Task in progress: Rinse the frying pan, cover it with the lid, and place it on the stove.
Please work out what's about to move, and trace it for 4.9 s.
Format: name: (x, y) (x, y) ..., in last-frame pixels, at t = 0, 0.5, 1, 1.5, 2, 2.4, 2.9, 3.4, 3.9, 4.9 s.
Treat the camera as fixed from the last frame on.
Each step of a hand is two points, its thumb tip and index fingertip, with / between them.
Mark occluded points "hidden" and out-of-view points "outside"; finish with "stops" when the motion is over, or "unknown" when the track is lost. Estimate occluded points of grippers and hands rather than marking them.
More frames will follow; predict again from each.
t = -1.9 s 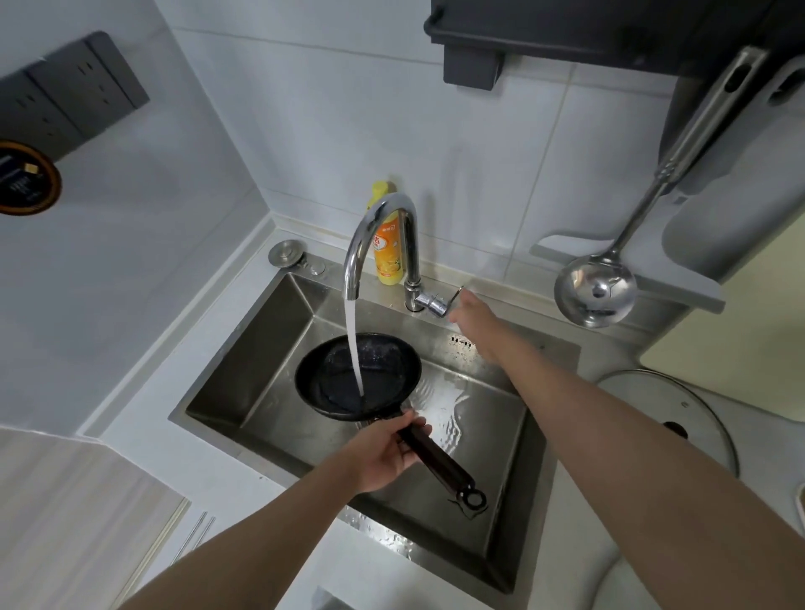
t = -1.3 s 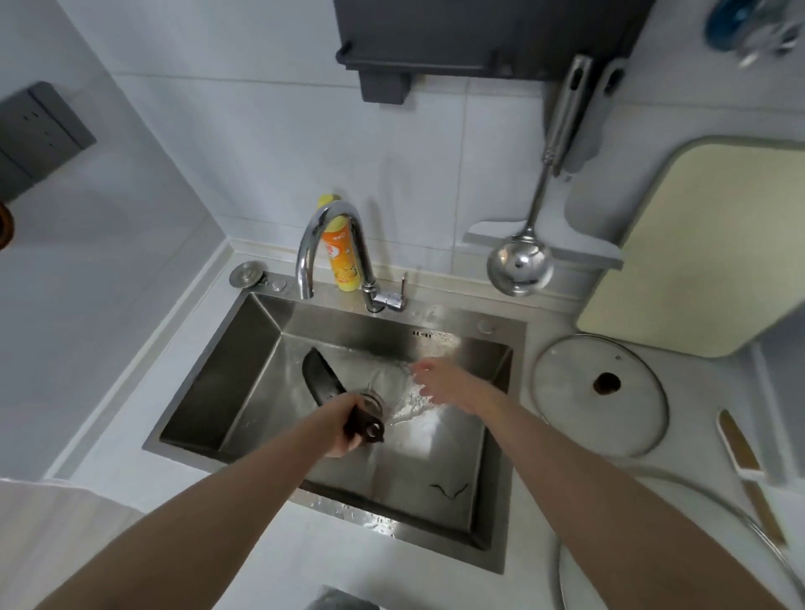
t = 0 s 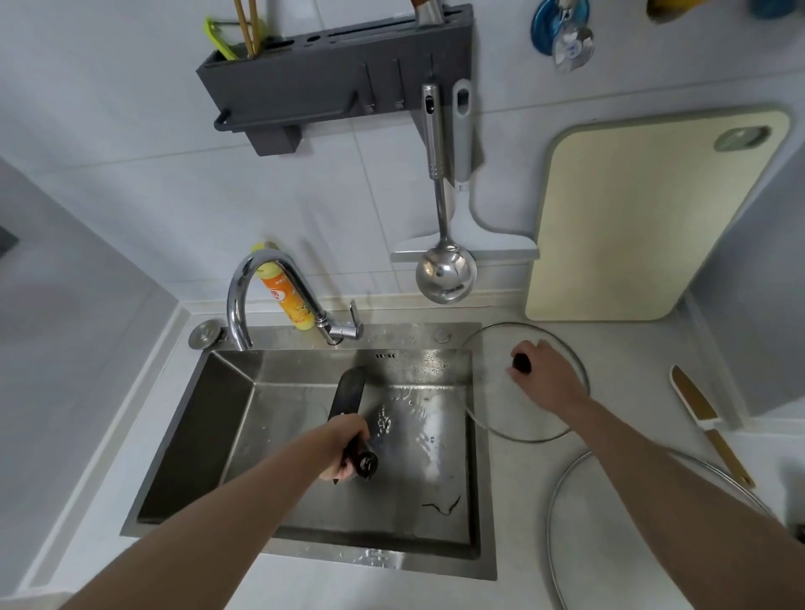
small black frying pan with dark handle: (347, 397) (309, 406) (332, 456) outside hidden hidden hidden hidden hidden hidden
small glass lid with dark knob: (523, 381) (410, 405) (393, 416) outside hidden hidden hidden hidden hidden hidden
left hand: (367, 445)/(363, 445) (324, 453)/(319, 451) (315, 479)/(312, 490) outside unknown
right hand: (510, 368)/(517, 360) (406, 389)/(416, 382) (394, 401)/(409, 393) outside unknown

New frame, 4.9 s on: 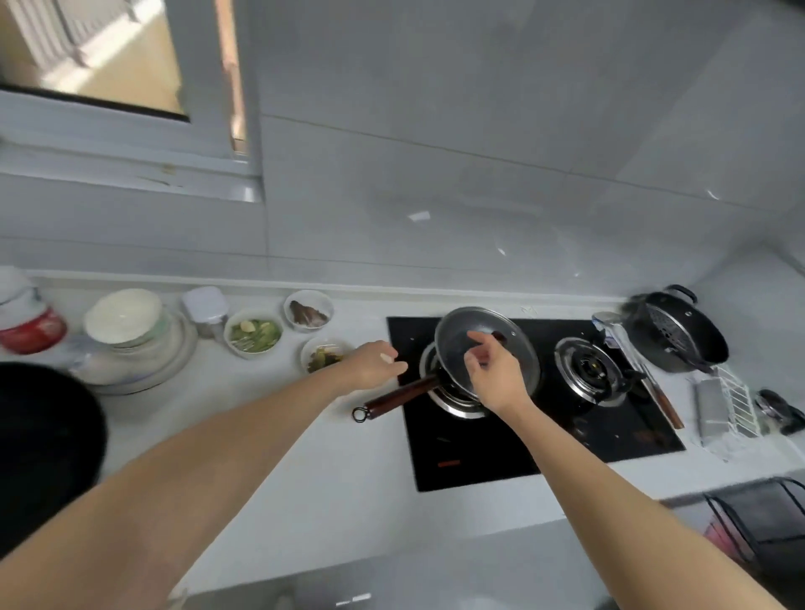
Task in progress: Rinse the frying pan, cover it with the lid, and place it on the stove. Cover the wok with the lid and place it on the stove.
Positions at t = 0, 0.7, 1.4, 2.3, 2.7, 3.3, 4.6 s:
large black wok with wooden handle: (44, 447) (44, 447) (44, 447) (44, 447) (44, 447) (44, 447) outside
left hand: (408, 363)/(397, 357) outside outside outside outside outside outside
right hand: (471, 355)/(469, 337) outside outside outside outside (73, 446)/(61, 464) (65, 554)/(86, 583)

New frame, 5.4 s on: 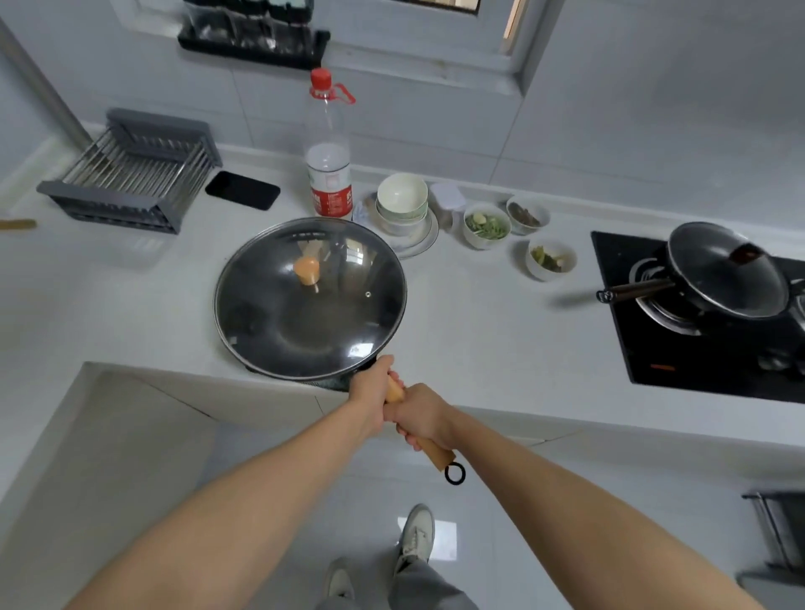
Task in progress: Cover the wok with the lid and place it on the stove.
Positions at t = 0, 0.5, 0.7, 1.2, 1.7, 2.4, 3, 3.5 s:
large glass lid with wooden knob: (311, 296) (352, 287) (493, 309) outside outside outside outside outside
large black wok with wooden handle: (311, 303) (347, 290) (476, 308) outside outside outside outside outside
left hand: (396, 360)/(395, 375) (452, 380)/(451, 401) (571, 422)/(570, 446) outside outside outside outside outside
right hand: (388, 418)/(395, 422) (440, 462)/(452, 473) (552, 516)/(561, 528) outside outside outside outside outside

